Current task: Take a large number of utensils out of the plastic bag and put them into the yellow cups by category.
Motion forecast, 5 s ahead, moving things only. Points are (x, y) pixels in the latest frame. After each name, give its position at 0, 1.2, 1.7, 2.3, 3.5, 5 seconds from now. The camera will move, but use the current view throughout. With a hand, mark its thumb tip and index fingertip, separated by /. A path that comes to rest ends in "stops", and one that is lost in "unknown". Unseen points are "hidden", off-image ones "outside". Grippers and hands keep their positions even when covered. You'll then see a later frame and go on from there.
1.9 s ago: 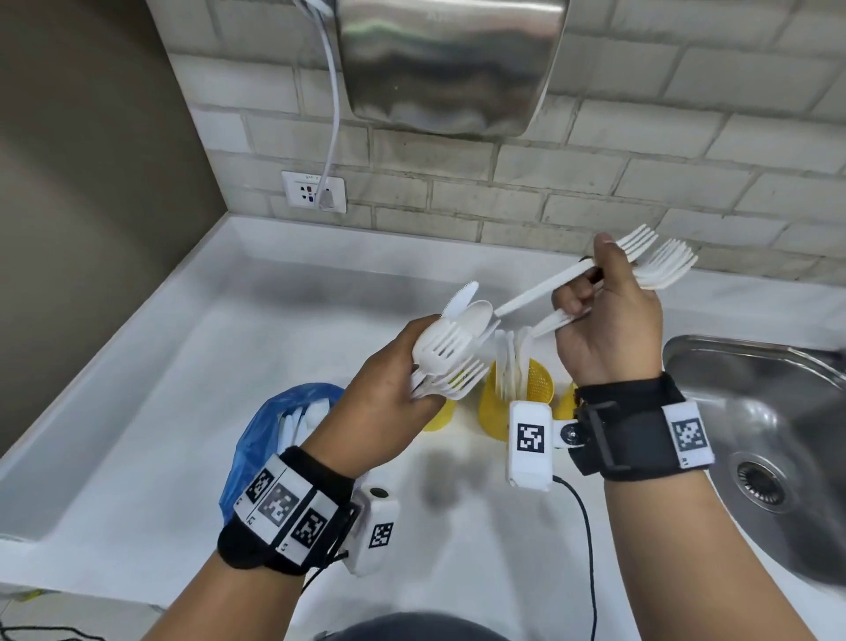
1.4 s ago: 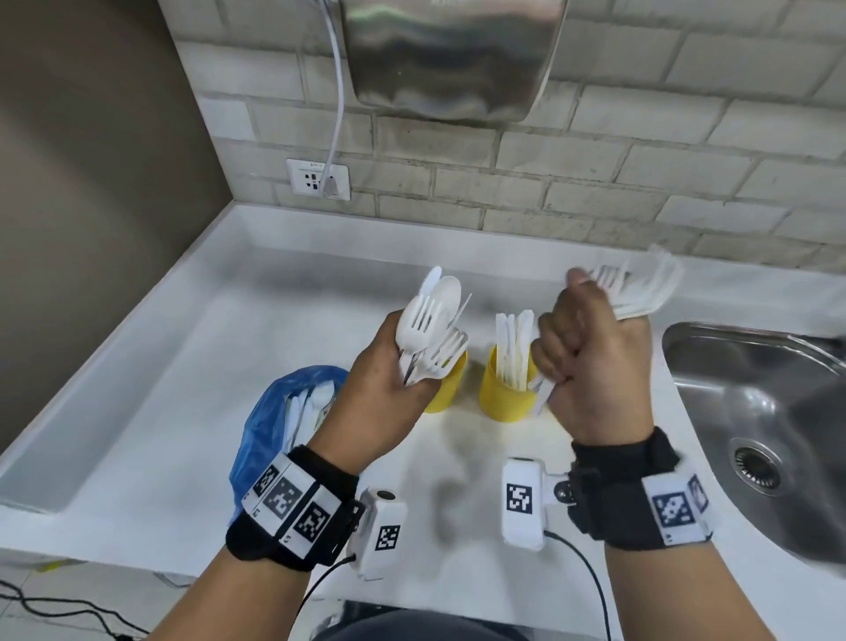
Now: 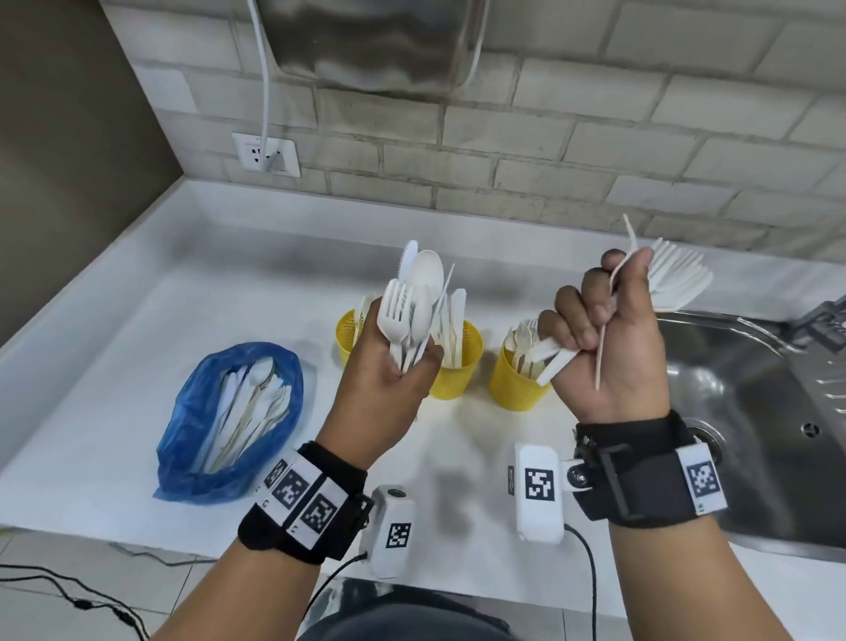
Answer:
bunch of mixed white plastic utensils: (412, 311) (494, 316) (489, 298) (487, 305) (512, 340) (513, 340)
bunch of white plastic forks: (634, 301) (632, 350) (650, 322) (743, 283) (639, 319) (807, 270)
left hand: (431, 344)/(423, 322) (498, 356)/(478, 290) (489, 342)/(470, 279) (497, 338)/(483, 290) (519, 374)/(518, 318) (540, 376)/(519, 347)
right hand: (639, 251)/(608, 266) (553, 353)/(554, 341) (586, 317)/(585, 313) (713, 235)/(683, 274) (565, 335)/(577, 341) (680, 251)/(698, 277)

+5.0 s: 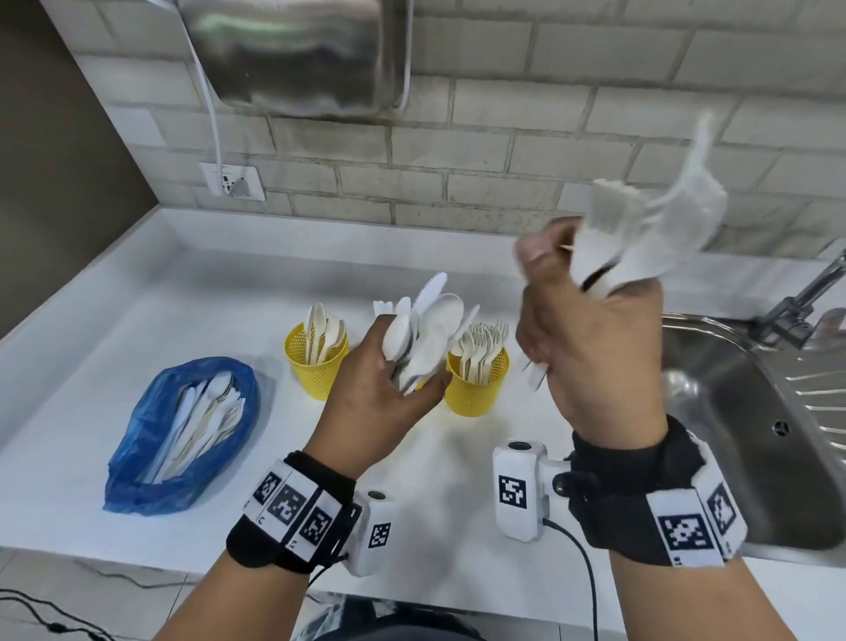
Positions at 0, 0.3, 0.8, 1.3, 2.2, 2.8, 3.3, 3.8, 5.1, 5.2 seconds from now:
bunch of mixed white plastic utensils: (420, 338) (417, 347) (419, 366) (413, 348) (383, 344) (369, 369) (350, 373) (354, 363) (383, 357) (382, 357)
bunch of white plastic forks: hidden (470, 291) (440, 305) (476, 281) (562, 305) (467, 298) (381, 324) (479, 308) (460, 339) (460, 339)
left hand: (449, 373)/(425, 345) (425, 373)/(412, 322) (418, 380)/(410, 335) (412, 367)/(395, 339) (405, 359)/(398, 363) (401, 356)/(405, 391) (382, 364)/(385, 370) (378, 349)/(375, 380) (410, 351)/(397, 385) (411, 348)/(398, 383)
right hand: (527, 241)/(536, 263) (441, 324)/(440, 338) (433, 338)/(466, 371) (485, 291)/(501, 307) (565, 268)/(544, 275) (482, 265)/(475, 298) (392, 330)/(394, 347) (483, 317)/(489, 327) (463, 332)/(488, 300) (464, 339)/(476, 320)

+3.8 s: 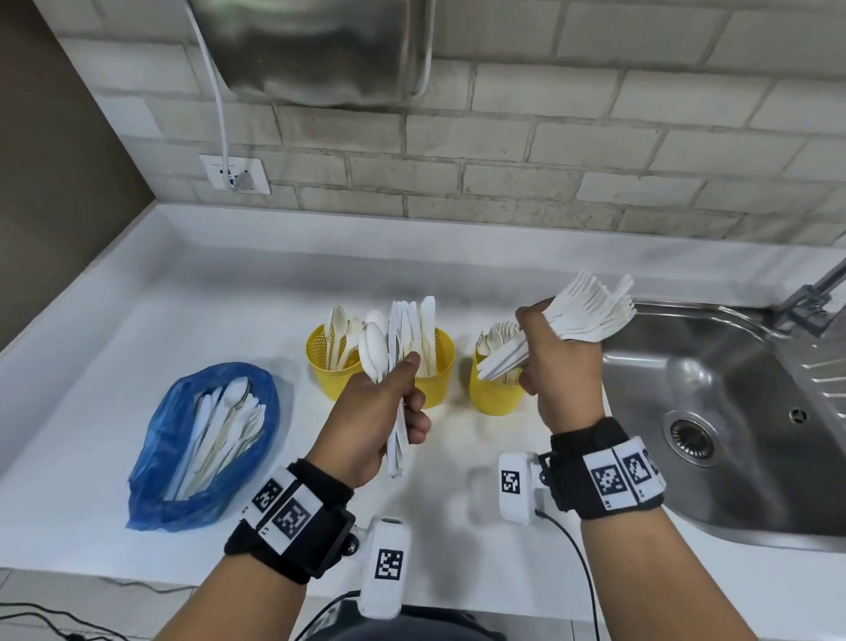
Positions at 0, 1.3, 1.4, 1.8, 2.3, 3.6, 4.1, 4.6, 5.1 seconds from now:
bunch of mixed white plastic utensils: (391, 373) (422, 365) (421, 365) (425, 355) (434, 369) (456, 385) (451, 390) (450, 378) (451, 359)
bunch of white plastic forks: (562, 326) (541, 360) stops
bunch of white plastic spoons: hidden hidden hidden hidden hidden (490, 353) (508, 334) (667, 312) (499, 373)
left hand: (416, 356)/(415, 389) (450, 357)/(438, 394) (451, 355)/(439, 392) (458, 351)/(462, 381) (460, 372)/(464, 398) (439, 390)/(458, 363) (455, 391)/(465, 376) (467, 377)/(464, 384) (457, 382)/(466, 359)
right hand: (521, 319)/(528, 330) (494, 333)/(518, 299) (494, 340)/(504, 319) (507, 324)/(497, 300) (489, 347)/(472, 336) (497, 349)/(490, 350) (522, 313)/(524, 314) (670, 294)/(670, 287) (443, 391)/(464, 379)

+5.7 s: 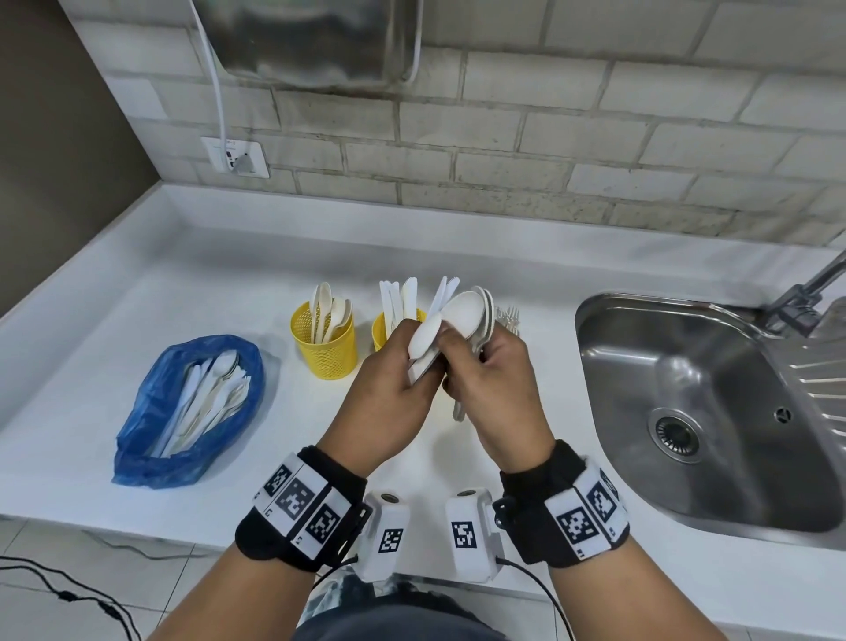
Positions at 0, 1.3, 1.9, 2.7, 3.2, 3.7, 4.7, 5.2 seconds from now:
bunch of mixed white plastic utensils: (426, 336) (438, 334) (428, 324) (390, 312) (398, 313) (373, 341) (409, 315) (409, 315)
bunch of white plastic spoons: (469, 330) (521, 305) (583, 314) (510, 290) (480, 290) (423, 280) (412, 324) (402, 352)
left hand: (438, 351)/(443, 335) (444, 359)/(441, 353) (422, 333)/(426, 364) (392, 318)/(401, 348) (386, 316)/(402, 346) (373, 305)/(400, 350) (314, 345)/(322, 338) (315, 345)/(323, 340)
right hand: (441, 324)/(442, 340) (483, 297)/(489, 323) (579, 270)/(559, 292) (496, 254)/(477, 293) (480, 253)/(456, 286) (381, 277)/(393, 304) (398, 335)/(409, 340) (399, 360)/(408, 369)

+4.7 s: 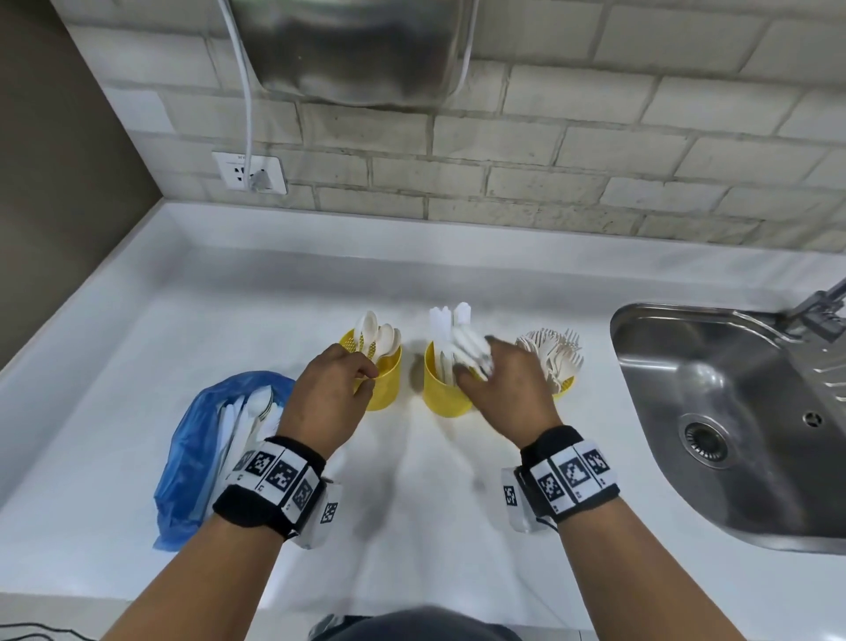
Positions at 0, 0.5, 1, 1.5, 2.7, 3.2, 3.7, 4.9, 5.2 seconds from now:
bunch of white plastic spoons: (472, 354) (458, 383) (457, 306) (372, 342) (373, 354) stops
large bunch of mixed white plastic utensils: (243, 431) (243, 431) (243, 431) (243, 431) (243, 431) (243, 431) (243, 431) (246, 455) (242, 457)
blue plastic bag: (214, 453) (214, 453) (214, 453) (214, 453) (214, 453) (255, 452) (251, 458) (241, 474) (230, 480)
left hand: (367, 381)/(375, 373) (369, 381)/(376, 376) (372, 386)/(371, 369) (357, 388)/(363, 384) (360, 380)/(346, 363) (233, 398)/(229, 386) (244, 484)/(203, 457) (225, 464)/(205, 480) (227, 475)/(195, 468)
right hand: (461, 368)/(478, 375) (459, 393)/(471, 403) (438, 296)/(437, 312) (353, 332)/(358, 301) (385, 382)/(382, 386) (352, 399)/(341, 392) (283, 489)/(272, 490) (257, 466)/(281, 474) (266, 466)/(282, 477)

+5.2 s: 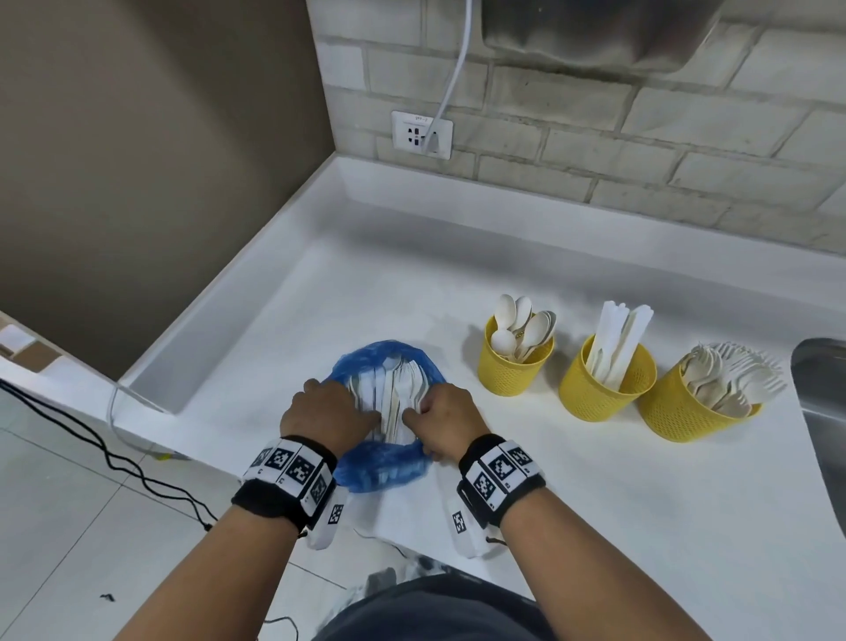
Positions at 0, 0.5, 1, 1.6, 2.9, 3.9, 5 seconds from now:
large bunch of mixed white plastic utensils: (389, 400) (388, 400) (389, 390) (383, 394) (397, 386) (396, 331) (475, 345)
left hand: (370, 413)/(342, 399) (375, 410)/(355, 423) (383, 413)/(383, 414) (387, 414)/(383, 414) (420, 408)/(416, 395) (433, 332)/(426, 326) (514, 386)/(498, 340)
right hand: (409, 414)/(426, 428) (398, 409)/(412, 422) (395, 402)/(403, 410) (405, 404)/(409, 396) (414, 391)/(406, 388) (382, 396)/(383, 368) (439, 386)/(428, 380)

